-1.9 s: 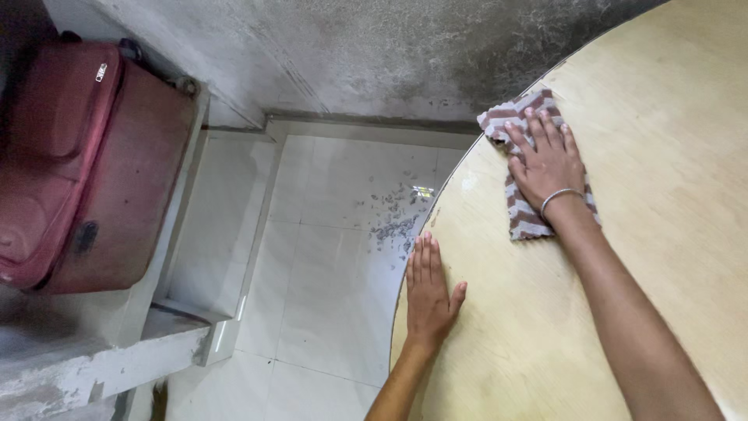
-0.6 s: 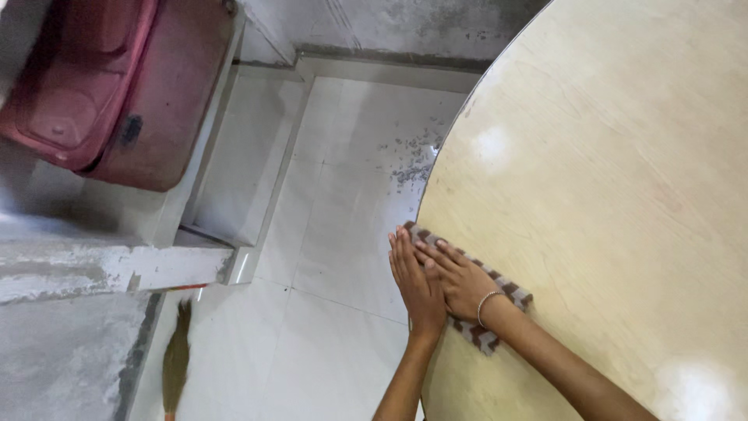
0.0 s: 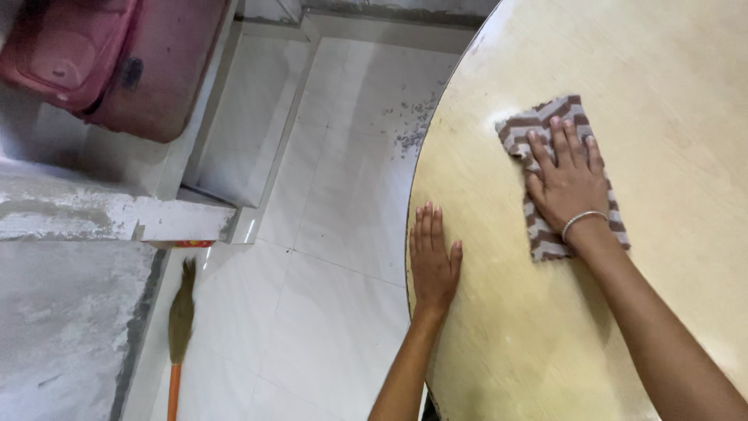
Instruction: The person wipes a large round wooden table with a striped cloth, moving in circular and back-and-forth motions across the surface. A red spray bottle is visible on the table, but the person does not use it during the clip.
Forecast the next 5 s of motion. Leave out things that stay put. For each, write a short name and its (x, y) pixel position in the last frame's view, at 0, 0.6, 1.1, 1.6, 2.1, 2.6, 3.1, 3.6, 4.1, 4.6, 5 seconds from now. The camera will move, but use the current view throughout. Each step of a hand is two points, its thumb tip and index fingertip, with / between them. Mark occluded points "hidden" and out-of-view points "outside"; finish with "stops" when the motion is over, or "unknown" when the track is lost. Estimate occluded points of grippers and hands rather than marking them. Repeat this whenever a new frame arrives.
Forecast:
brown and white striped cloth: (561, 175) (576, 212) (459, 256) (474, 222) (477, 307) (426, 356) (508, 349) (470, 369) outside outside outside
left hand: (457, 241)/(436, 209) (446, 239)/(426, 208) (410, 250)/(390, 223) (419, 311)/(400, 280) (396, 310)/(377, 275) (383, 355)/(368, 323) (412, 391)/(400, 344) outside/(450, 382) outside outside outside
right hand: (527, 179)/(526, 136) (545, 211)/(539, 169) (426, 262)/(412, 227) (444, 225)/(438, 188) (458, 304)/(442, 268) (395, 356)/(383, 322) (482, 342)/(496, 305) (466, 383)/(451, 351) outside outside outside

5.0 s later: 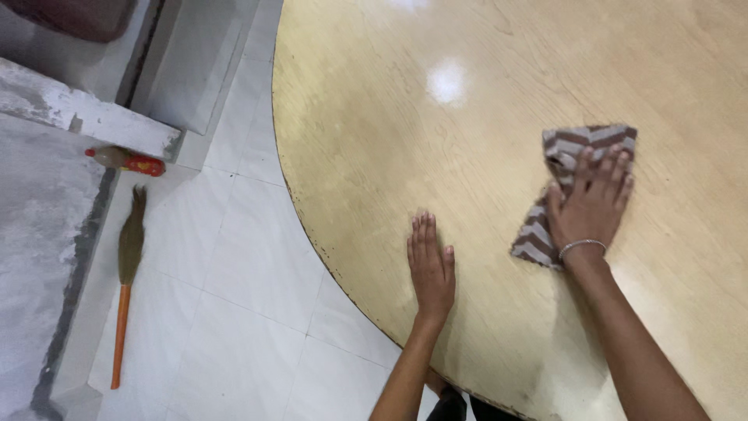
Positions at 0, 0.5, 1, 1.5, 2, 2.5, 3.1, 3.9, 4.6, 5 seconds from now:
brown and white striped cloth: (575, 193) (445, 250) (531, 147) (471, 115) (409, 52) (389, 54) (396, 14) outside outside outside
left hand: (449, 244)/(430, 216) (415, 240)/(397, 212) (525, 197)/(501, 154) (486, 146)/(466, 100) (418, 86)/(410, 40) (365, 50)/(360, 5) (376, 19)/outside outside outside outside
right hand: (554, 186)/(585, 148) (430, 250)/(423, 213) (498, 146)/(512, 104) (455, 117)/(457, 75) (393, 52)/(400, 4) (367, 61)/(365, 33) (359, 18)/outside outside outside outside

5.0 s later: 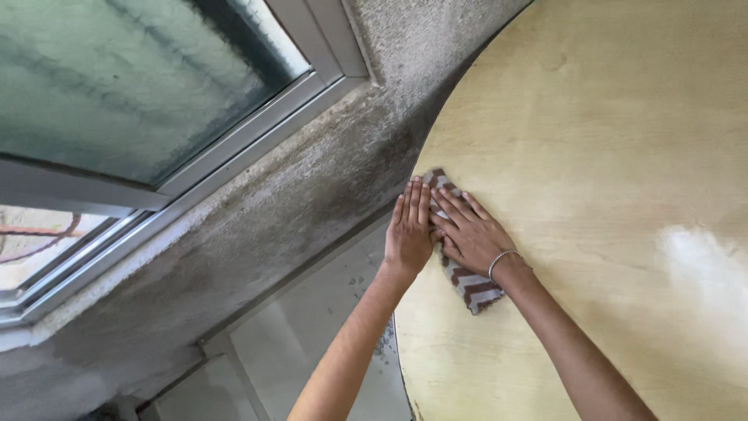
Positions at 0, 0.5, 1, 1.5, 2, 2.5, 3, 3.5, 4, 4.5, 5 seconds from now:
brown and white striped cloth: (465, 241) (491, 159) (638, 137) (623, 202) (519, 235) (682, 263) outside outside (708, 105) (703, 35) (715, 75)
left hand: (443, 230)/(424, 186) (475, 146)/(456, 106) (573, 173)/(565, 133) (553, 229)/(537, 191) (528, 267)/(513, 229) (644, 273)/(647, 230) outside (705, 123)/(709, 77) (692, 137)/(684, 95) (701, 98)/(679, 62) (624, 105)/(609, 77)
right hand: (444, 239)/(431, 209) (474, 155)/(464, 123) (626, 132)/(633, 89) (609, 190)/(639, 157) (505, 228)/(511, 192) (670, 245)/(715, 222) outside outside (689, 101)/(694, 58) (681, 31)/outside (681, 72)/(686, 29)

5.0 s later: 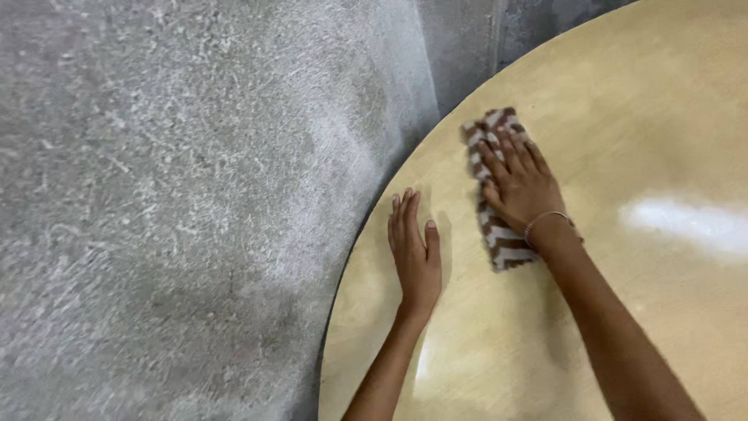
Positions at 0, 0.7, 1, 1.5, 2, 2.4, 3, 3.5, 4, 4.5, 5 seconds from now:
brown and white striped cloth: (512, 189) (560, 178) (468, 236) (625, 223) (460, 227) (439, 277) (620, 377) (551, 355) (462, 316) (388, 303) outside
left hand: (432, 221)/(416, 190) (478, 242)/(448, 207) (472, 241)/(458, 205) (492, 248)/(474, 203) (469, 229)/(460, 193) (451, 319)/(443, 277) (474, 375)/(470, 334) (423, 379)/(420, 336) (404, 397)/(400, 349) outside/(416, 404) outside
right hand: (485, 184)/(483, 144) (546, 171)/(545, 128) (463, 243)/(444, 204) (610, 210)/(621, 168) (450, 231)/(446, 187) (425, 275)/(414, 232) (611, 368)/(634, 335) (530, 339)/(559, 307) (437, 304)/(448, 260) (354, 310)/(346, 264) outside/(232, 395)

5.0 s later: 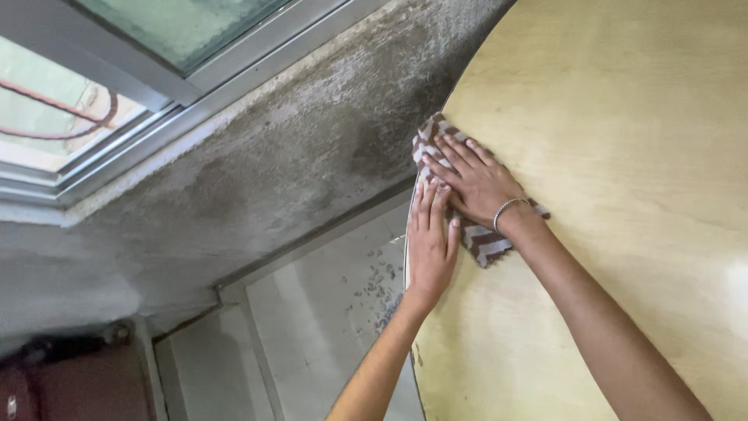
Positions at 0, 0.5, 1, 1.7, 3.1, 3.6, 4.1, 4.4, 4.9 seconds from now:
brown and white striped cloth: (473, 189) (452, 275) (591, 231) outside (492, 309) (437, 365) (437, 367) outside (502, 352)
left hand: (457, 219)/(445, 188) (463, 268)/(441, 234) (632, 238)/(609, 192) outside (446, 331)/(414, 304) (385, 357)/(356, 328) outside/(383, 412) outside (534, 358)/(491, 323)
right hand: (441, 193)/(425, 154) (445, 280)/(419, 244) (578, 228)/(584, 183) (721, 266)/outside (472, 309)/(449, 274) (406, 373)/(379, 333) (409, 377)/(385, 347) outside/(392, 404) (494, 345)/(480, 311)

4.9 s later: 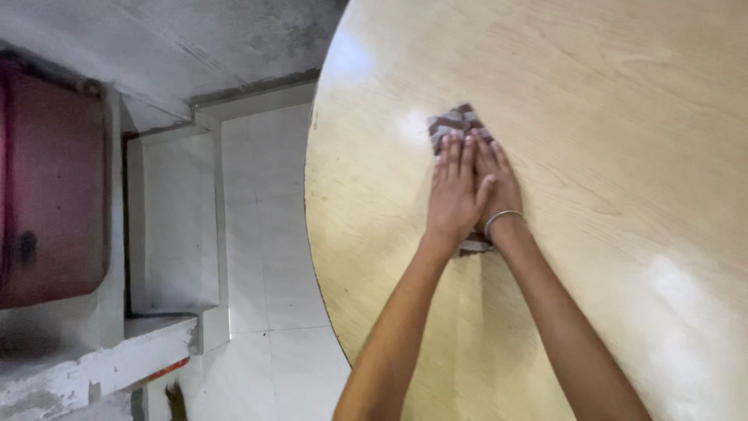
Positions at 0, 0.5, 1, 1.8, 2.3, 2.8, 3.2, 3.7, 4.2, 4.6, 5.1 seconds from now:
brown and white striped cloth: (465, 178) (613, 203) (497, 215) outside outside outside outside outside outside outside outside
left hand: (493, 175)/(465, 137) (619, 221)/(623, 172) (510, 218)/(495, 177) outside outside outside outside outside outside outside outside
right hand: (461, 181)/(460, 140) (582, 197)/(619, 164) (488, 216)/(494, 171) outside outside outside outside outside outside outside outside

